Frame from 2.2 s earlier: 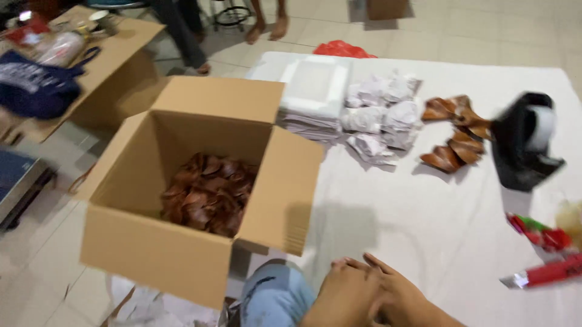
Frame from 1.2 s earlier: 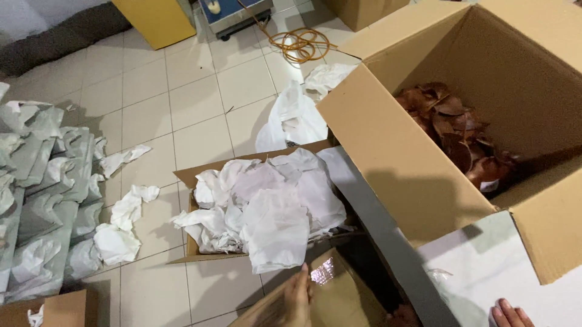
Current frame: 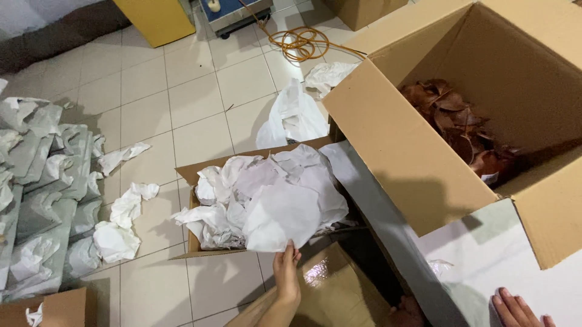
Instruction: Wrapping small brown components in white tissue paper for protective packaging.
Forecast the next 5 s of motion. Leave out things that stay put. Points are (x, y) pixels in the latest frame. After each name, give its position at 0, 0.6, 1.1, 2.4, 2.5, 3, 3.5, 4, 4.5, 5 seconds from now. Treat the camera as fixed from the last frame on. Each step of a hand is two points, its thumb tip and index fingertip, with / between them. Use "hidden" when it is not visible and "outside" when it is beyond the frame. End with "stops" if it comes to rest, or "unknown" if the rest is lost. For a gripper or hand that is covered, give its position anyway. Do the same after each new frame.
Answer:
white tissue paper sheet: (282, 218) (293, 217) hidden outside outside outside outside outside outside outside
left hand: (289, 244)/(294, 244) (299, 236)/(303, 233) unknown
right hand: (507, 321)/(495, 294) outside/(506, 297) outside/(515, 325) outside outside outside outside outside outside outside

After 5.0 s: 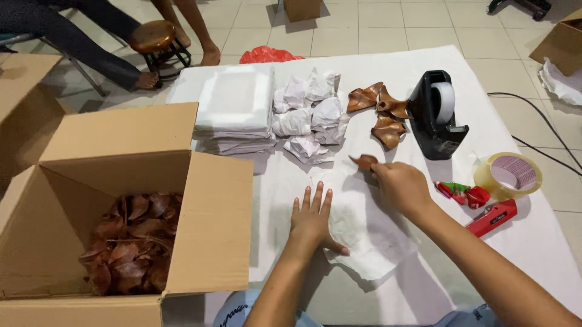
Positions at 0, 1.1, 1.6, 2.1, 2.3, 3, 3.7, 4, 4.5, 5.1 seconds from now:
white tissue paper sheet: (364, 227) (355, 209) (355, 209) (356, 203) (356, 204) (354, 199) (354, 204) (349, 200) (354, 201) (358, 211)
curved brown component: (366, 163) (341, 212) (341, 212) (344, 209) (346, 207) (352, 208) (353, 215) (353, 215) (353, 214) (358, 217)
left hand: (348, 256)/(329, 190) (312, 219)/(313, 190) (318, 218)/(313, 187) (335, 209)/(326, 192) (337, 205)/(328, 197) (351, 224)/(343, 214) (349, 231)/(339, 214) (346, 232)/(342, 215) (356, 227)/(347, 219) (348, 230)/(345, 218)
right hand: (380, 175)/(375, 169) (363, 230)/(354, 216) (362, 231)/(354, 217) (365, 233)/(353, 216) (366, 232)/(353, 217) (359, 225)/(365, 226) (347, 273)/(357, 252) (360, 238)/(358, 230) (361, 226)/(365, 220) (377, 261)/(367, 240)

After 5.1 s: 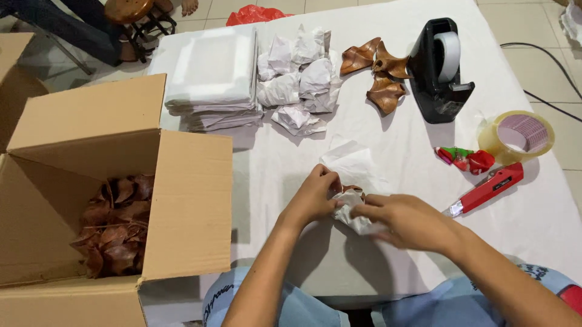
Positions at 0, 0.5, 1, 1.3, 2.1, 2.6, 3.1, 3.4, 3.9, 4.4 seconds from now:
white tissue paper sheet: (351, 186) (351, 181) (358, 177) (362, 178) (363, 182) (363, 180) (359, 176) (359, 175) (360, 180) (361, 180)
left hand: (341, 205)/(338, 193) (341, 203)/(338, 192) (345, 208)/(345, 202) (349, 225)/(344, 200) (349, 225)/(344, 200) (350, 224)/(343, 198) (350, 223)/(345, 200) (350, 224)/(345, 199) (345, 223)/(347, 196) (344, 222)/(349, 192)
right hand: (371, 238)/(360, 217) (358, 220)/(359, 215) (354, 215)/(361, 205) (359, 204)/(365, 201) (375, 205)/(394, 206) (381, 196)/(388, 197) (366, 189)/(372, 189) (366, 211)/(358, 185) (355, 211)/(349, 203) (347, 209)/(351, 192)

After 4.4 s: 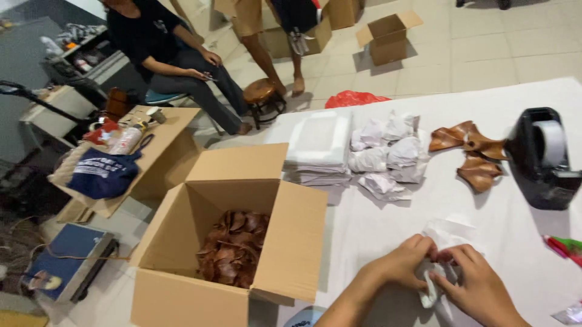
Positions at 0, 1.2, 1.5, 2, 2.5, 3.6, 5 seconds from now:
white tissue paper sheet: (447, 247) (454, 253) (453, 256) (445, 255) (444, 253) (422, 256) (445, 240)
left hand: (427, 288)/(434, 257) (433, 275)/(435, 258) (432, 272)/(435, 250) (428, 262)/(434, 259) (430, 263)/(432, 259) (416, 251)/(412, 249) (429, 233)/(424, 215)
right hand: (431, 275)/(436, 259) (488, 253)/(503, 236) (468, 264)/(486, 245) (469, 249)/(473, 247) (446, 264)/(450, 234) (435, 289)/(422, 251) (468, 242)/(460, 231)

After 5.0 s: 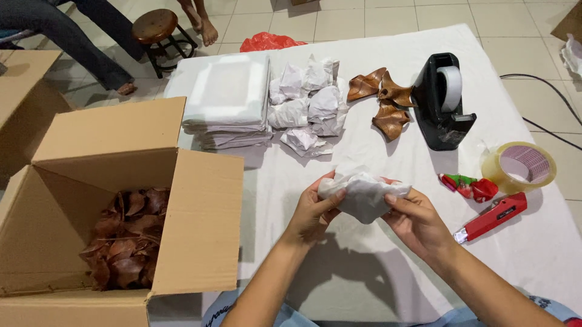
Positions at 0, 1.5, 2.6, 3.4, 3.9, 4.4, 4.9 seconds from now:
white tissue paper sheet: (364, 194) (366, 219) (345, 205) (355, 210) (347, 209) (335, 207) (334, 196)
left hand: (349, 189)/(344, 170) (351, 208)/(353, 194) (335, 193)/(335, 182) (353, 204)/(351, 199) (351, 200)/(350, 189) (334, 192)/(336, 187) (316, 180)/(320, 180)
right hand: (384, 194)/(377, 185) (366, 211)/(364, 192) (351, 227)/(346, 198) (356, 207)/(354, 188) (363, 203)/(353, 199) (342, 229)/(340, 202) (473, 111)/(483, 100)

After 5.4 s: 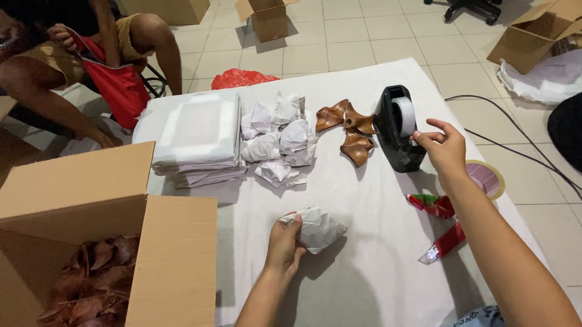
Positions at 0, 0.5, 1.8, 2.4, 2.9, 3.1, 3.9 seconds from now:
right hand: (415, 133)/(426, 121) (419, 130)/(428, 121) (437, 144)/(444, 148) (431, 156)/(432, 156) (432, 153)/(431, 155) (423, 158)/(428, 160) (420, 158)/(426, 165)

